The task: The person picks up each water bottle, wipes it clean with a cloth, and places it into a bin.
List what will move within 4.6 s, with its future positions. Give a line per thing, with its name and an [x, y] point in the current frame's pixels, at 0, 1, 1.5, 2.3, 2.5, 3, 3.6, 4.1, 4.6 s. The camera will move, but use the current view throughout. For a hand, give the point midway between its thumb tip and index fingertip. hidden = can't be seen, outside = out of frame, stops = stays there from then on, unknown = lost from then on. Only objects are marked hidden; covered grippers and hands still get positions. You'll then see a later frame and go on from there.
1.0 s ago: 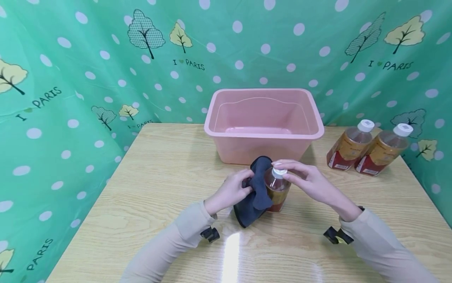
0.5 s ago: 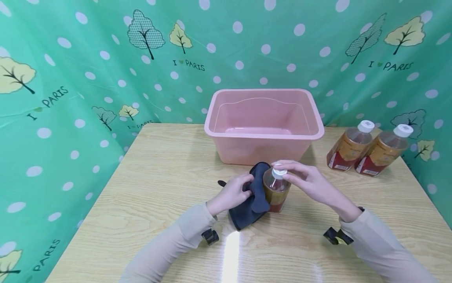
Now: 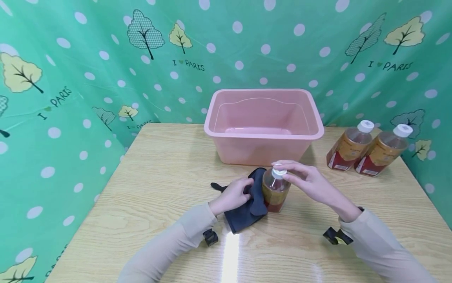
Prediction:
dark gray cloth: [249, 204] [249, 204] [253, 195] [254, 195] [253, 197] [250, 202] [247, 205] [246, 205] [242, 203]
left hand: [249, 194] [249, 194] [250, 186] [252, 184] [251, 187] [250, 191] [248, 194] [247, 194] [241, 194]

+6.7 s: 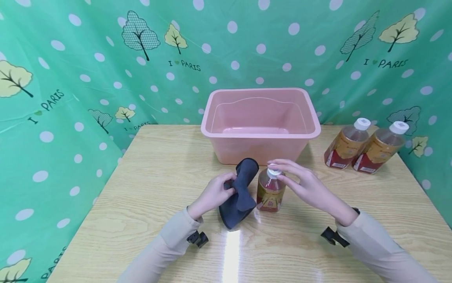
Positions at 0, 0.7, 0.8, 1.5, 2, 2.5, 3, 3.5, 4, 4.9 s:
dark gray cloth: [239, 196] [251, 193] [251, 193] [251, 196] [248, 202] [245, 208] [247, 205] [252, 194] [252, 194] [247, 208]
left hand: [233, 187] [246, 183] [246, 183] [248, 185] [247, 190] [246, 195] [246, 194] [246, 185] [247, 185] [245, 197]

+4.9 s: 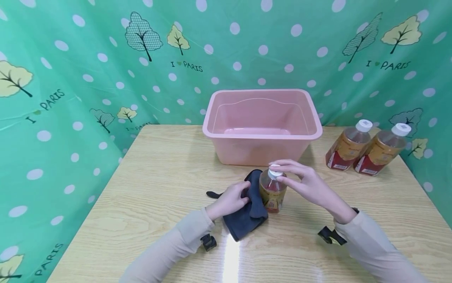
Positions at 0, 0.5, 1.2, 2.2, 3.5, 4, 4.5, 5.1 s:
dark gray cloth: [247, 209] [247, 211] [246, 207] [253, 198] [245, 209] [237, 206] [233, 206] [231, 208]
tea bottle with white cap: [273, 192] [273, 192] [273, 193] [274, 193] [272, 192] [272, 183] [268, 165] [255, 138]
left hand: [246, 197] [246, 199] [244, 197] [247, 189] [245, 198] [236, 195] [230, 197] [229, 199]
right hand: [274, 176] [274, 176] [274, 176] [275, 176] [274, 175] [277, 163] [274, 137] [258, 103]

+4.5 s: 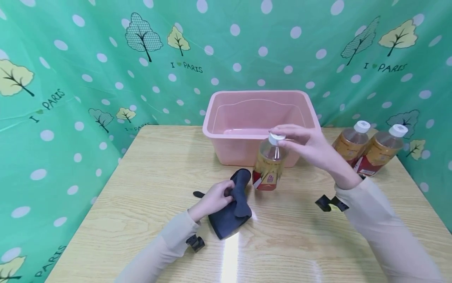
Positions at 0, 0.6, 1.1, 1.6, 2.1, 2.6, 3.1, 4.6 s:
tea bottle with white cap: [268, 165] [257, 138] [243, 114] [238, 101] [234, 107] [232, 117] [231, 124] [233, 129]
right hand: [274, 137] [259, 104] [245, 72] [234, 60] [226, 73] [222, 90] [222, 105] [228, 120]

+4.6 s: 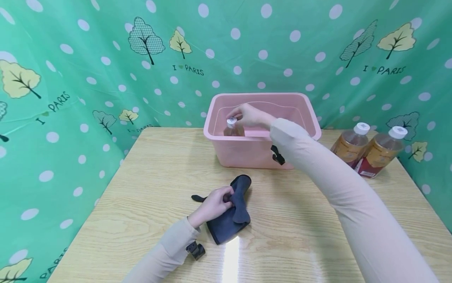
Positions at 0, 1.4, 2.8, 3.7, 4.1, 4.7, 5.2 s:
right hand: [228, 121] [248, 114] [335, 118] [355, 122] [358, 125] [360, 127] [359, 128]

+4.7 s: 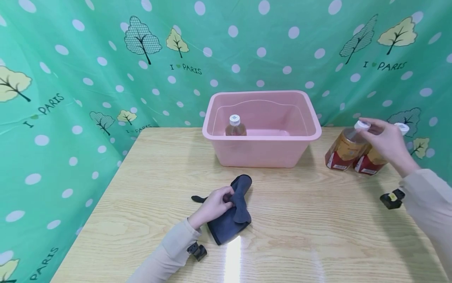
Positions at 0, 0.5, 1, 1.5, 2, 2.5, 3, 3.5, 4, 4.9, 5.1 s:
dark gray cloth: [232, 212] [232, 212] [230, 211] [230, 210] [229, 210] [229, 209] [229, 209] [229, 208] [231, 205] [240, 192] [243, 190]
tea bottle with white cap: [347, 147] [344, 151] [338, 158] [326, 165] [308, 175] [288, 180] [273, 185] [265, 188] stops
left hand: [230, 203] [229, 203] [228, 202] [227, 201] [227, 201] [226, 201] [226, 200] [226, 199] [225, 197] [231, 186] [234, 184]
right hand: [361, 124] [360, 126] [357, 134] [344, 143] [320, 152] [294, 160] [276, 166] [266, 171] [261, 174] stops

